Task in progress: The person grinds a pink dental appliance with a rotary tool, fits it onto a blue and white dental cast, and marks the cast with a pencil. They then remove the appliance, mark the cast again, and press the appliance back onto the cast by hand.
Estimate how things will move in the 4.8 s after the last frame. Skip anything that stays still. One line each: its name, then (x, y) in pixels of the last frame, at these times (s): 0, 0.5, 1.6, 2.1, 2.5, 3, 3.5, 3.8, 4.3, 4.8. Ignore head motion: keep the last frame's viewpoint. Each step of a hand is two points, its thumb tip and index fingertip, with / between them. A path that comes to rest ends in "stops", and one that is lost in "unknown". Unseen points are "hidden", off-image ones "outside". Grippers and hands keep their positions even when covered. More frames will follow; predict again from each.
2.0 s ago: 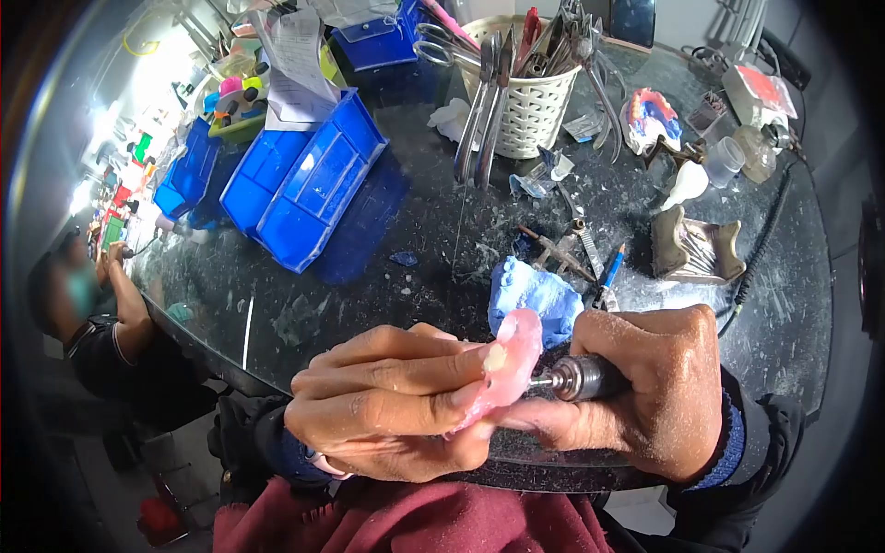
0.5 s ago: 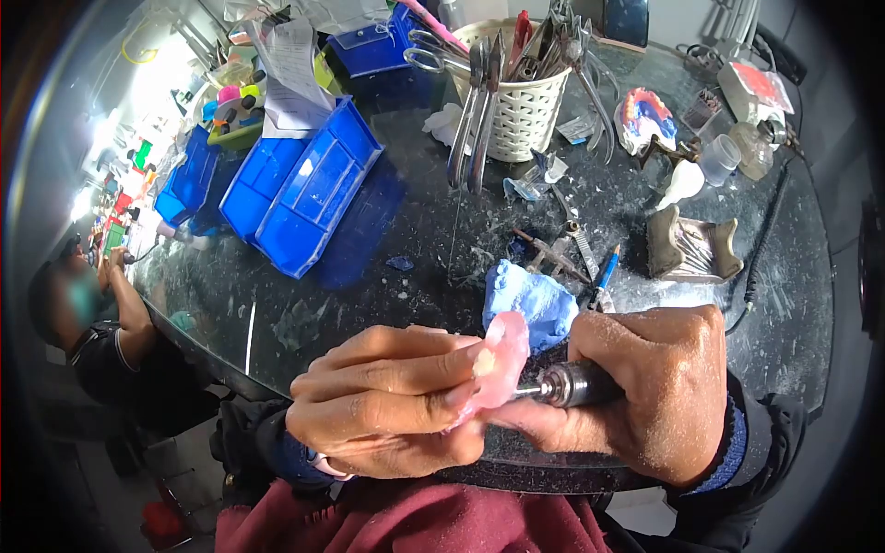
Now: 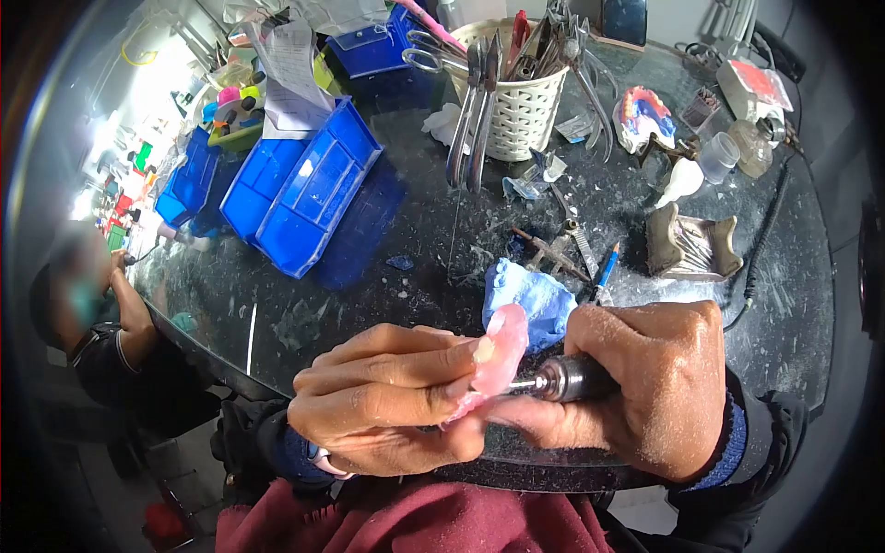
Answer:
pink dental appliance: (496, 359) (480, 352) (489, 305) (530, 331) (544, 343) (542, 346) (502, 337) (502, 355) (501, 432) (537, 451)
rotary grinding handpiece: (574, 377) (641, 358) (672, 317) (596, 364) (601, 377) (600, 383) (622, 382) (628, 391) (617, 422) (596, 382)
left hand: (488, 416)/(469, 389) (479, 408)/(456, 376) (480, 411)/(471, 359) (490, 430)/(470, 402) (495, 439)/(487, 406) (495, 440)/(481, 410) (443, 367)/(480, 338) (428, 359)/(488, 344) (468, 400)/(491, 362) (492, 454)/(494, 398)
right hand: (505, 411)/(611, 378) (534, 412)/(633, 346) (541, 376)/(597, 274) (512, 437)/(602, 360) (514, 441)/(584, 362) (513, 448)/(584, 369) (514, 403)/(557, 270) (534, 381)/(551, 304) (520, 453)/(531, 363) (531, 435)/(587, 358)

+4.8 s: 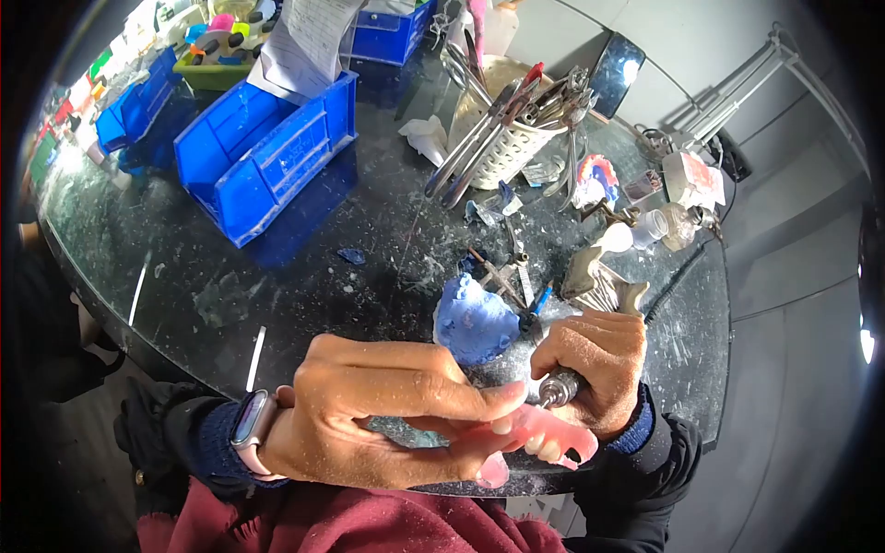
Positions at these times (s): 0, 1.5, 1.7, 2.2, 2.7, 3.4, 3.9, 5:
pink dental appliance: (542, 435) (555, 479) (553, 477) (552, 471) (550, 470) (551, 477) (539, 465) (513, 347)
rotary grinding handpiece: (560, 387) (557, 412) (562, 412) (566, 411) (566, 409) (563, 420) (596, 366) (573, 378)
left hand: (488, 446)/(511, 391) (492, 474)/(528, 427) (498, 478)/(533, 430) (490, 484)/(528, 427) (496, 478)/(531, 426) (497, 484)/(526, 441) (465, 482)/(510, 462) (496, 437)/(486, 405)
right hand: (504, 432)/(550, 368) (505, 432)/(536, 397) (516, 417)/(538, 393) (531, 413)/(542, 388) (534, 412)/(547, 384) (531, 422)/(547, 396) (529, 418)/(577, 359) (501, 434)/(561, 378)

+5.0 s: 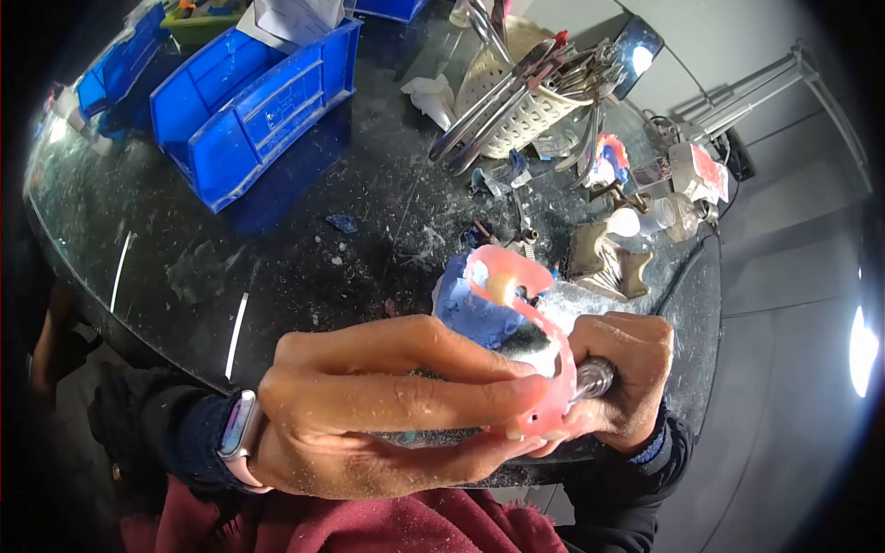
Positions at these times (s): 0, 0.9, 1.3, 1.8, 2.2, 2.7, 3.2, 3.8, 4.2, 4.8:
pink dental appliance: (542, 346) (548, 351) (556, 340) (521, 399) (485, 405) (495, 413) (484, 398) (511, 388) (501, 383) (520, 352)
rotary grinding handpiece: (593, 377) (582, 396) (616, 378) (581, 427) (562, 423) (577, 409) (579, 407) (576, 399) (564, 399) (578, 388)
left hand: (515, 447)/(511, 417) (515, 448)/(508, 416) (508, 443)/(530, 392) (489, 474)/(485, 427) (484, 458)/(474, 421) (487, 436)/(491, 417) (490, 402)/(485, 399) (512, 420)/(509, 396) (498, 417)/(498, 402) (522, 431)/(483, 391)
right hand: (514, 437)/(578, 375) (501, 434)/(573, 376) (526, 439)/(619, 372) (504, 447)/(620, 404) (508, 436)/(608, 393) (574, 382)/(624, 398) (524, 413)/(623, 393) (524, 415)/(617, 386) (521, 406)/(608, 383) (519, 417)/(609, 381)

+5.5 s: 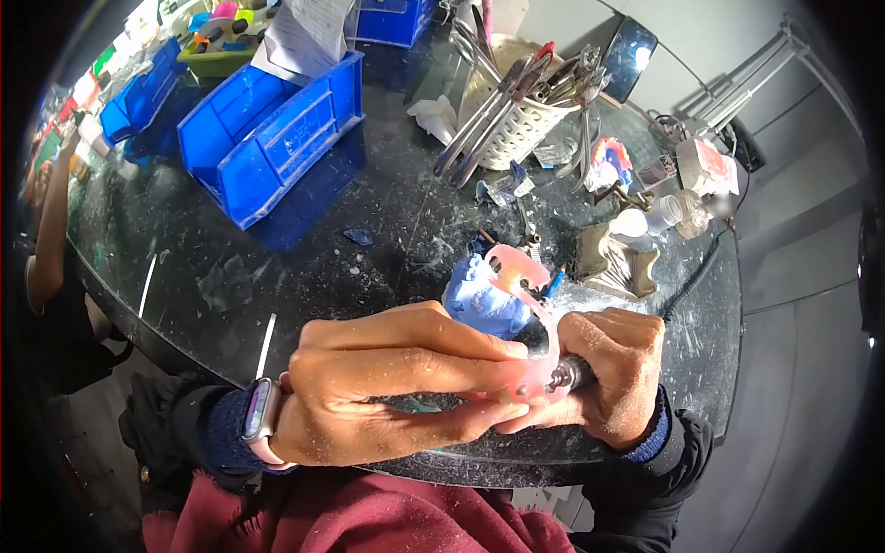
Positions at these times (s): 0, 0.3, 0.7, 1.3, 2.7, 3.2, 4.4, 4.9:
pink dental appliance: (534, 332) (534, 330) (536, 331) (537, 328) (509, 333) (520, 359) (492, 368) (502, 399)
rotary grinding handpiece: (571, 373) (571, 377) (574, 371) (569, 373) (586, 344) (647, 392) (604, 395) (598, 410)
blue and white dental cast: (483, 297) (483, 297) (483, 297) (483, 297) (483, 297) (483, 297) (457, 360) (440, 379)
left hand: (505, 414)/(507, 376) (508, 417)/(501, 384) (508, 418)/(499, 384) (493, 417)/(519, 379) (500, 417)/(486, 386) (510, 409)/(505, 386) (467, 304)/(508, 297) (466, 450)/(476, 272)
right hand: (495, 423)/(577, 365) (494, 424)/(575, 365) (499, 419)/(581, 358) (501, 424)/(575, 354) (512, 401)/(591, 339) (563, 403)/(567, 331) (553, 387)/(563, 325) (524, 441)/(528, 349)

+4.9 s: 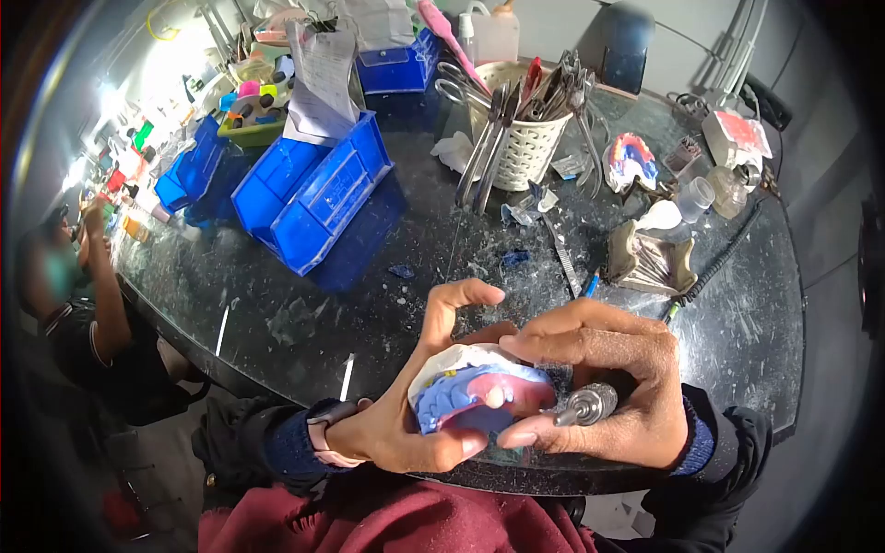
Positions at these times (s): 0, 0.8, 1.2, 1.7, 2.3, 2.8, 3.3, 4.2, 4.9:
pink dental appliance: (503, 395) (509, 391) (503, 406) (509, 416) (531, 390) (541, 388) (529, 368) (481, 381) (470, 401)
rotary grinding handpiece: (592, 404) (629, 355) (619, 375) (599, 393) (605, 369) (608, 365) (600, 353) (563, 405) (548, 433)
blue and white dental cast: (477, 388) (494, 381) (486, 386) (491, 392) (478, 384) (488, 401) (480, 373) (450, 365) (437, 390)
left hand: (474, 442)/(485, 287) (481, 452)/(491, 317) (469, 458)/(467, 328) (474, 457)/(464, 323) (463, 475)/(445, 324) (485, 468)/(451, 344) (469, 444)/(452, 315) (471, 391)/(459, 327) (484, 430)/(426, 335)
right hand: (520, 433)/(517, 348) (544, 385)/(536, 335) (533, 421)/(524, 339) (518, 438)/(511, 340) (552, 464)/(509, 329) (539, 417)/(508, 343) (537, 429)/(511, 331) (488, 439)/(497, 328) (506, 421)/(472, 339)

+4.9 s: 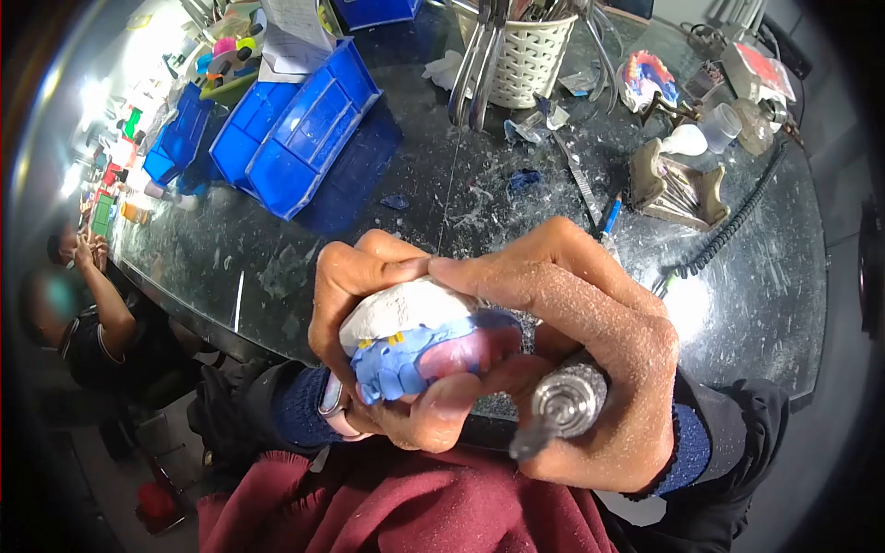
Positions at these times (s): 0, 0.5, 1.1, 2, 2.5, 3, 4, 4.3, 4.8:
pink dental appliance: (463, 354) (484, 325) (512, 340) (465, 298) (485, 372) (469, 377) (488, 330) (487, 359) (504, 372)
rotary grinding handpiece: (568, 400) (603, 347) (613, 347) (610, 280) (551, 390) (541, 394) (627, 340) (619, 382) (604, 385)
blue and white dental cast: (422, 340) (417, 315) (446, 328) (459, 294) (464, 351) (459, 357) (421, 341) (417, 364) (436, 372)
left hand: (484, 394)/(406, 267) (465, 400)/(402, 252) (500, 380)/(438, 263) (478, 375)/(520, 282) (492, 389)/(493, 325) (498, 393)/(500, 321) (454, 411)/(423, 243) (464, 422)/(417, 258) (508, 398)/(413, 288)
right hand: (513, 381)/(462, 268) (496, 349)/(456, 211) (581, 343)/(466, 260) (525, 288)/(486, 219) (495, 375)/(430, 287) (470, 406)/(439, 296) (501, 398)/(455, 235) (514, 462)/(433, 255) (579, 373)/(437, 283)

